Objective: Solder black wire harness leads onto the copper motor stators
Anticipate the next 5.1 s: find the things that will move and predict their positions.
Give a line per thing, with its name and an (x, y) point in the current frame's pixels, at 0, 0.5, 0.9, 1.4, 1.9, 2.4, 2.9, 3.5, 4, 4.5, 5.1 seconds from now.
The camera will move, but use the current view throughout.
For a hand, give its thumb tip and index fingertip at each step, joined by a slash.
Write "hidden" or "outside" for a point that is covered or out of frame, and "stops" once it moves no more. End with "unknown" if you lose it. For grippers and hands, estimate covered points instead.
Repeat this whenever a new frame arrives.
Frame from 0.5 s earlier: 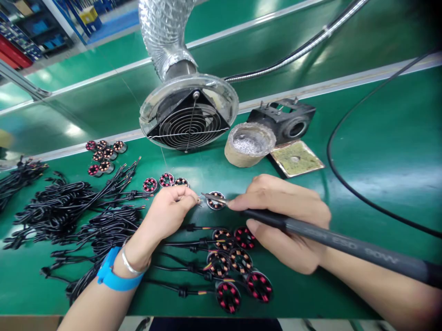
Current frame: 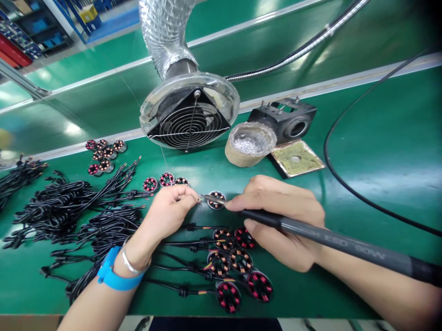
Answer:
soldering iron: (290, 225) (294, 225) (289, 224) (295, 224) (282, 214) (238, 214) (238, 211) (240, 212) (317, 224) (308, 218) (301, 219)
right hand: (249, 216)/(230, 212) (253, 214)/(231, 210) (251, 216)/(230, 210) (255, 214)/(233, 209) (240, 199)/(225, 185) (213, 200)/(199, 200) (216, 201)/(204, 196) (216, 198)/(201, 190) (253, 206)/(235, 188) (259, 207)/(249, 206) (256, 210)/(244, 209)

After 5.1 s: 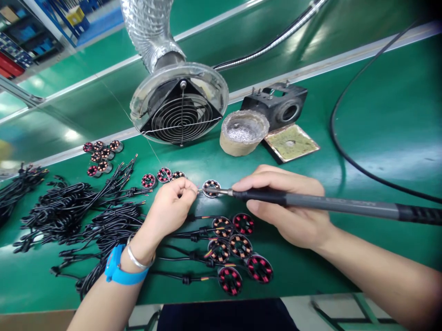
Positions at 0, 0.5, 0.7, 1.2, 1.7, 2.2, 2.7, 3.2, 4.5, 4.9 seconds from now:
soldering iron: (291, 200) (300, 205) (299, 206) (248, 212) (243, 213) (245, 210) (247, 206) (241, 192) (297, 216) (305, 218)
left hand: (195, 191)/(194, 197) (195, 191)/(194, 198) (195, 191)/(194, 197) (198, 192)/(194, 203) (202, 194)/(198, 204) (201, 195)/(197, 204) (204, 195)/(198, 205) (202, 193)/(198, 200) (203, 195)/(202, 202) (204, 195)/(202, 202)
right hand: (250, 196)/(237, 195) (254, 199)/(242, 199) (255, 198)/(241, 197) (221, 194)/(208, 195) (218, 198)/(203, 198) (218, 199)/(204, 198) (219, 201)/(209, 197) (217, 193)/(208, 180) (259, 208)/(240, 207) (264, 209)/(244, 210)

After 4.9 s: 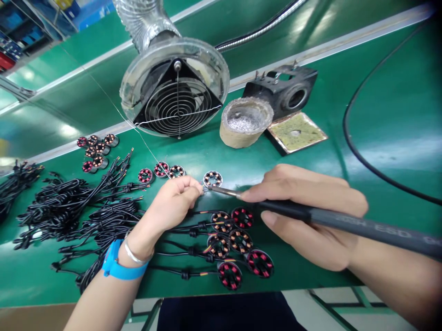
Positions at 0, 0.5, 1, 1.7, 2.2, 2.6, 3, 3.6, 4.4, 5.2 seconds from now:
soldering iron: (312, 214) (308, 215) (315, 216) (281, 197) (233, 194) (238, 199) (230, 197) (232, 196) (230, 194) (231, 191)
thin solder wire: (149, 150) (149, 149) (150, 149) (149, 149) (151, 147) (153, 149) (152, 149) (131, 138) (135, 141) (147, 149)
copper motor stator: (213, 180) (213, 180) (213, 180) (213, 180) (209, 182) (210, 190) (208, 188) (214, 188) (219, 224) (219, 224)
copper motor stator: (177, 172) (177, 172) (177, 172) (177, 172) (177, 172) (177, 172) (177, 172) (176, 174) (204, 189) (207, 190)
black wire harness: hidden hidden hidden hidden (191, 198) (179, 198) (183, 196) (185, 207) (195, 214) (195, 214)
left hand: (202, 190)/(200, 197) (203, 190)/(202, 197) (203, 191)/(201, 198) (201, 191)/(201, 198) (201, 191)/(197, 200) (202, 196)/(199, 205) (200, 193)/(202, 199) (168, 186)/(178, 176) (185, 190)/(203, 187) (196, 186)/(190, 197)
right hand: (267, 204)/(245, 206) (263, 205)/(242, 208) (270, 206)/(249, 206) (246, 177)/(236, 173) (218, 188)/(204, 183) (222, 193)/(208, 187) (213, 190)/(199, 185) (214, 193)/(199, 183) (214, 192)/(198, 183) (209, 198)/(201, 181)

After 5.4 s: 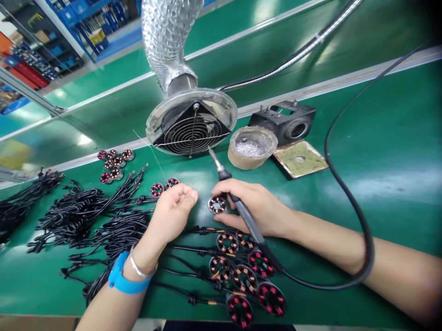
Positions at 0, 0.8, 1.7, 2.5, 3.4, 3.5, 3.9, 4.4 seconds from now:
thin solder wire: (157, 161) (161, 161) (165, 162) (171, 164) (168, 161) (167, 161) (164, 169) (161, 161)
left hand: (204, 197)/(198, 205) (204, 210)/(202, 214) (211, 207)/(201, 215) (202, 210)/(205, 213) (202, 195)/(199, 202) (208, 198)/(199, 204) (211, 218)/(209, 224) (201, 202)/(196, 206)

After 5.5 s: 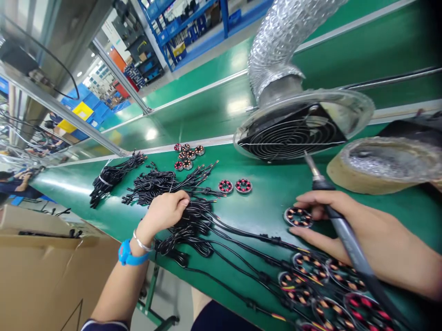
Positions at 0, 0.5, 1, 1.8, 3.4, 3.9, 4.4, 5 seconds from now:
soldering iron: (342, 228) (341, 226) (339, 225) (339, 228) (341, 228) (384, 235) (366, 234) (390, 228)
thin solder wire: (174, 175) (191, 154) (171, 144) (163, 144) hidden (214, 159) (239, 150) (245, 150)
copper motor stator: (298, 217) (298, 217) (298, 216) (296, 217) (300, 217) (315, 223) (309, 219) (312, 218)
black wire harness: hidden hidden (186, 181) (122, 168) (191, 168) (266, 213) (285, 207) (277, 209)
left hand: (185, 200)/(187, 202) (171, 222)/(178, 225) (185, 177)/(185, 181) (107, 151)/(110, 164) (179, 165)/(170, 169) (257, 215)/(250, 220) (284, 198)/(278, 213) (287, 211)/(279, 213)

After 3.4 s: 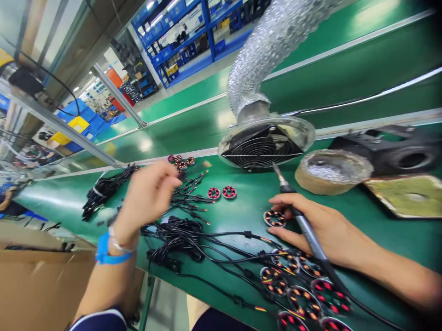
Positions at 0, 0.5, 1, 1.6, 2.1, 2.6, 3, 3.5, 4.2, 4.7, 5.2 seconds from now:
soldering iron: (304, 224) (325, 225) (314, 225) (329, 219) (326, 224) (332, 225) (322, 225) (323, 230) (310, 240) (317, 226) (308, 234)
thin solder wire: hidden (202, 170) (222, 162) (226, 162) (220, 165) (224, 169) (225, 168) (228, 168) (228, 174) (212, 172) (208, 175)
black wire harness: (181, 177) (247, 215) (261, 209) (254, 211) (269, 210) (273, 211) (270, 209) (269, 212) (261, 214) (265, 210) (259, 213)
left hand: (171, 175)/(163, 178) (240, 218)/(234, 222) (259, 201)/(257, 215) (262, 212)/(256, 214) (273, 212)/(259, 228) (269, 209)/(263, 224) (266, 208)/(261, 217) (267, 204)/(258, 217) (262, 216)/(255, 222) (264, 212)/(255, 221) (264, 210)/(255, 219)
right hand: (272, 222)/(271, 203) (282, 216)/(284, 201) (278, 212)/(278, 201) (282, 208)/(294, 191) (278, 208)/(288, 200) (282, 208)/(294, 200) (278, 214)/(287, 198) (279, 213)/(288, 205) (278, 219)/(265, 212) (278, 207)/(273, 198) (279, 210)/(267, 203)

